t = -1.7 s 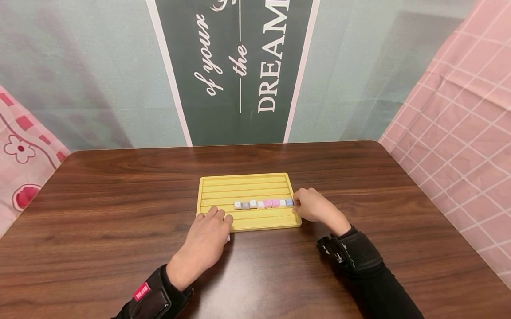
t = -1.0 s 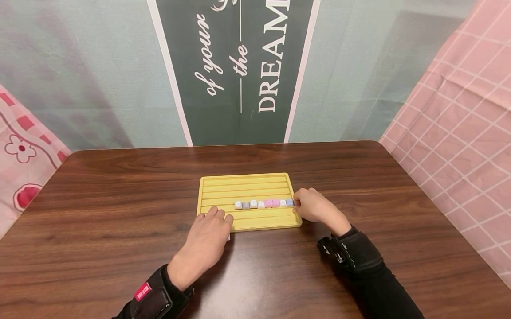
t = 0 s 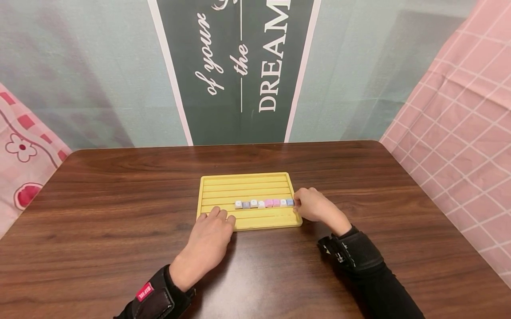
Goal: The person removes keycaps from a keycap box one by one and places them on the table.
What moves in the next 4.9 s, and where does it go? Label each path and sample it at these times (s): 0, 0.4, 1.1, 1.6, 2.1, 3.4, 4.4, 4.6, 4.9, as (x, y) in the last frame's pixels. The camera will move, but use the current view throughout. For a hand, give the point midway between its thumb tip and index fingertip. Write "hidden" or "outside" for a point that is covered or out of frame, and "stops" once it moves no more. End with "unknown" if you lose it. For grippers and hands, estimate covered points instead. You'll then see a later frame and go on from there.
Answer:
left hand: (229, 234) (231, 236) (227, 229) (207, 216) (200, 217) stops

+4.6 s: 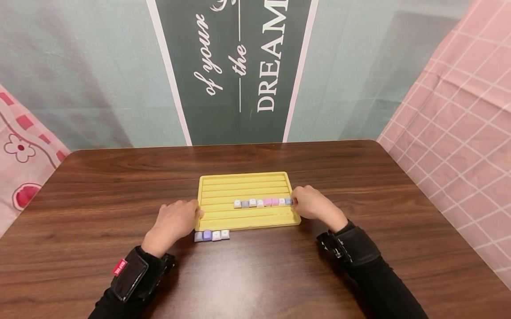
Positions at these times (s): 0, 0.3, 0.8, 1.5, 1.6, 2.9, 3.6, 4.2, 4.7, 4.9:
right hand: (303, 208) (297, 206) (283, 203) (263, 201) (261, 201) (247, 206) (247, 209) (243, 208) stops

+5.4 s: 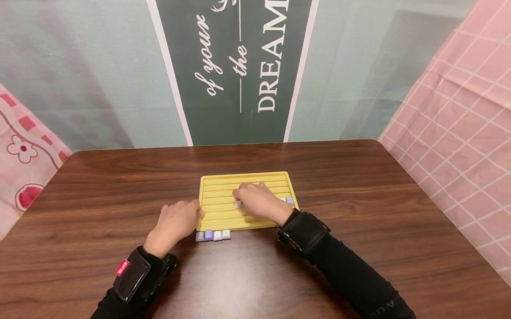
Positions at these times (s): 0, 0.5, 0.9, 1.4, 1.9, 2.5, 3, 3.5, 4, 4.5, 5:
white keycap: (238, 205) (237, 204) (238, 204) (237, 208) (238, 215) (236, 227) (235, 234) stops
right hand: (244, 207) (245, 207) (243, 208) (242, 213) (242, 220) (242, 230) (243, 238) stops

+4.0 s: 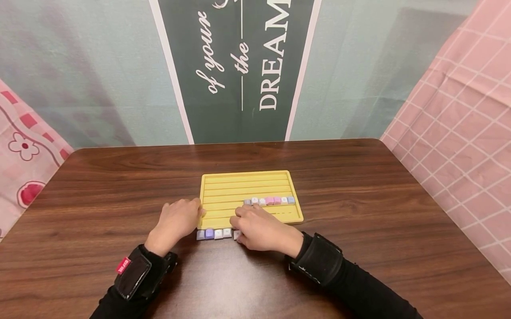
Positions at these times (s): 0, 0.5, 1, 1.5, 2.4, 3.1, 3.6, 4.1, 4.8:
right hand: (244, 238) (243, 236) (243, 235) (243, 235) (243, 235) (242, 236) (242, 233) (245, 222) (248, 214)

